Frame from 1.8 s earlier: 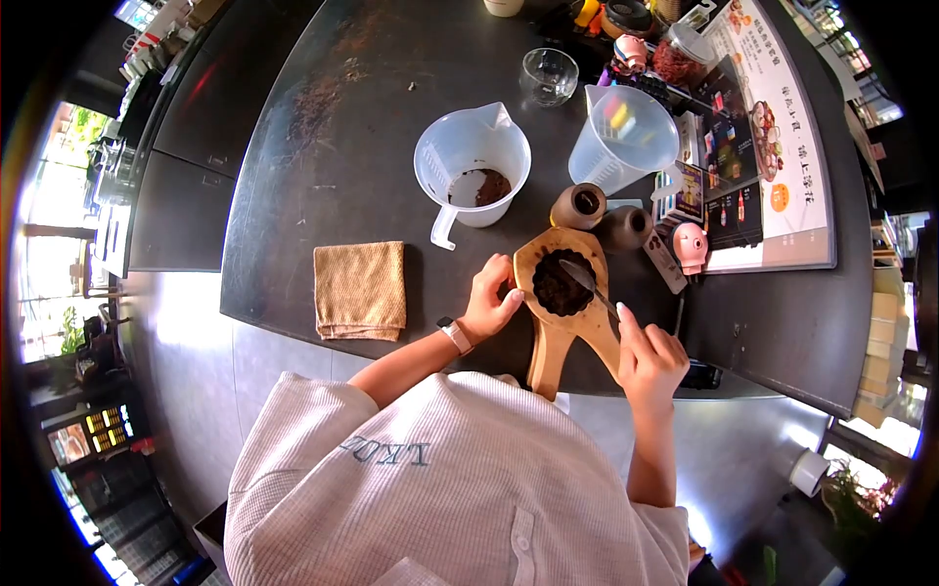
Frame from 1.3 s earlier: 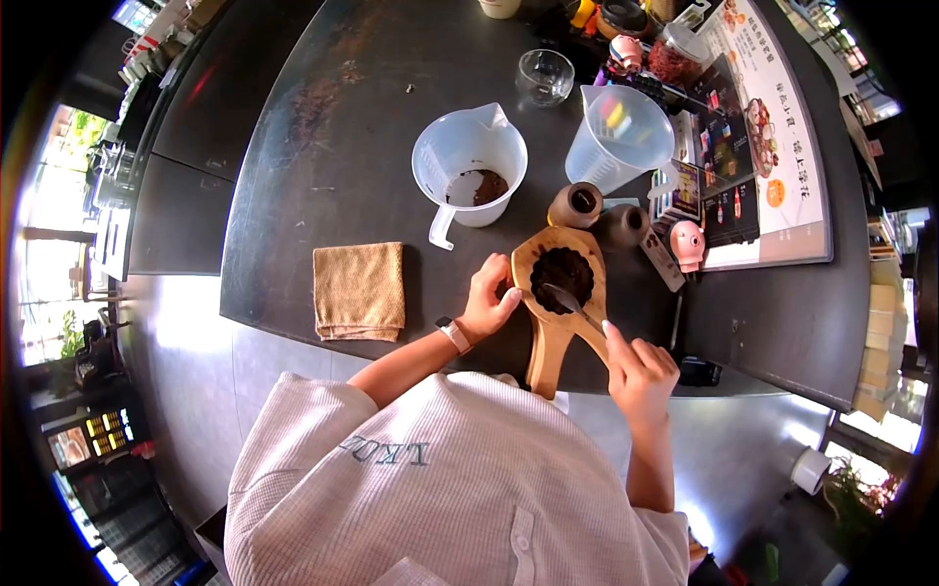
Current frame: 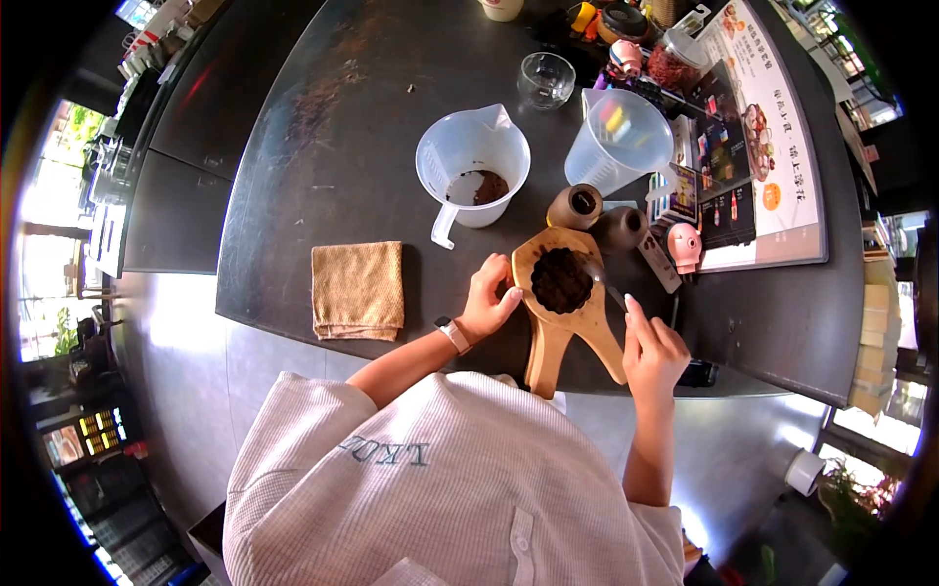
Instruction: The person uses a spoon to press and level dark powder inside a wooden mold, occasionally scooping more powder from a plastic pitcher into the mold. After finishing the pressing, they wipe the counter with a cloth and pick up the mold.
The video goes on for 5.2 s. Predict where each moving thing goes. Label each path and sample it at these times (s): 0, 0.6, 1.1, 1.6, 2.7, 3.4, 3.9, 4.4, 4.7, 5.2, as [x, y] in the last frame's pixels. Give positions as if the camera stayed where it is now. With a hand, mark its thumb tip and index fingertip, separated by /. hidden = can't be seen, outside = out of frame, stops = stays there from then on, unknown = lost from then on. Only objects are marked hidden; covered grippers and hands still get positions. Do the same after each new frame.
stack of wooden paddle molds: [562, 296] [562, 296] [562, 296] [562, 296] [569, 292] [563, 296] [555, 294] [542, 289] [526, 283] [548, 292]
metal spoon: [612, 292] [604, 297] [603, 293] [608, 290] [603, 330] [590, 331] [645, 350] [650, 385] [649, 352] [641, 328]
right hand: [631, 318]/[628, 298] [622, 324]/[625, 305] [630, 303]/[624, 312] [632, 298]/[627, 314] [574, 360]/[609, 368] [549, 359]/[578, 374] [602, 358]/[611, 376] [628, 390]/[626, 397] [628, 368]/[627, 368] [617, 353]/[619, 338]

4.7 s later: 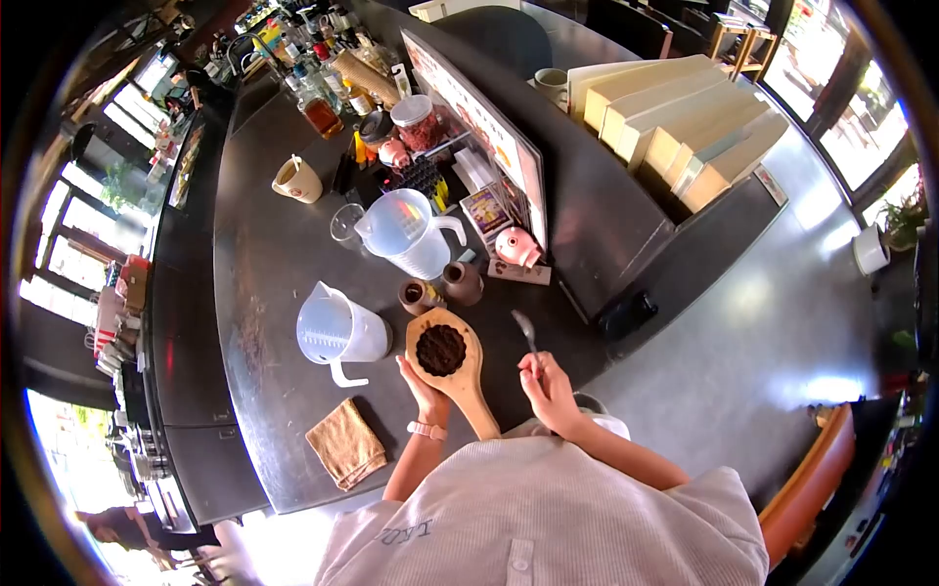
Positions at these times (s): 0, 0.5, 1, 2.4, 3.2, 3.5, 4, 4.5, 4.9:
stack of wooden paddle molds: [448, 365] [462, 360] [481, 349] [540, 323] [547, 321] [553, 321] [557, 321] stops
metal spoon: [533, 347] [519, 335] [550, 322] [609, 335] [605, 357] [607, 359] [613, 353] [659, 340] [412, 350]
left hand: [397, 358]/[422, 335] [404, 357]/[433, 332] [427, 348]/[441, 319] [501, 322]/[494, 301] [496, 326]/[500, 303] [502, 326]/[505, 304] [512, 325]/[506, 303] [380, 464]/[368, 434] [329, 473]/[324, 454]
right hand: [522, 372]/[527, 372] [513, 368]/[512, 354] [540, 362]/[533, 333] [590, 361]/[585, 328] [584, 400]/[588, 343] [589, 401]/[593, 345] [594, 397]/[599, 364] [646, 357]/[630, 349] [443, 353]/[445, 346]

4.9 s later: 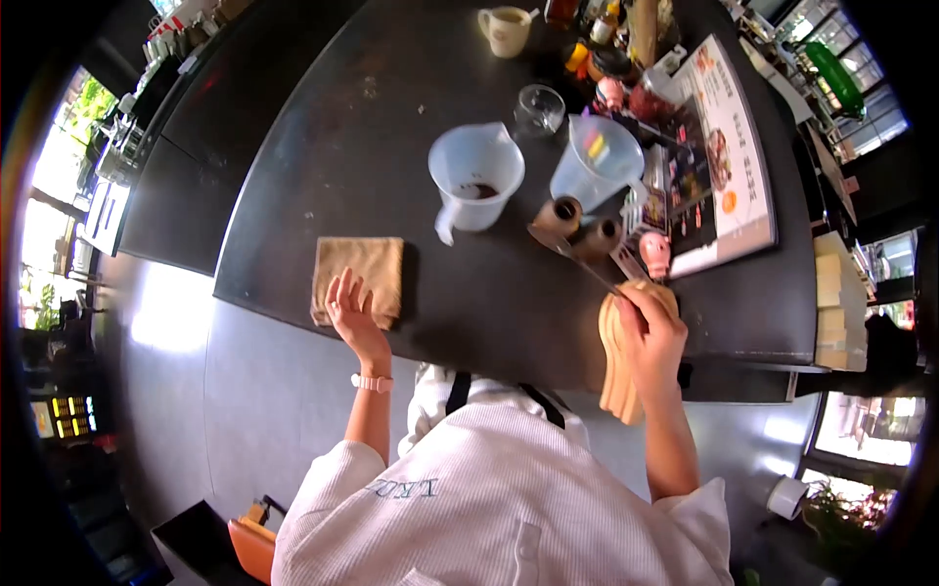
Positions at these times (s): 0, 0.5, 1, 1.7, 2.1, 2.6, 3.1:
folded tan cloth: [358, 280] [358, 280] [359, 280] [383, 295] [439, 298] [539, 281] [575, 288]
left hand: [332, 301]/[337, 276] [316, 267]/[325, 248] [360, 281]/[363, 264] [390, 346]/[403, 282] [443, 338]/[472, 303] [545, 317]/[571, 282] [587, 320]/[607, 289]
right hand: [620, 297]/[625, 293] [491, 177]/[526, 141] [573, 414]/[585, 411] [535, 388]/[545, 382] [563, 421]/[573, 415] [614, 457]/[623, 452] [615, 415]/[602, 404]

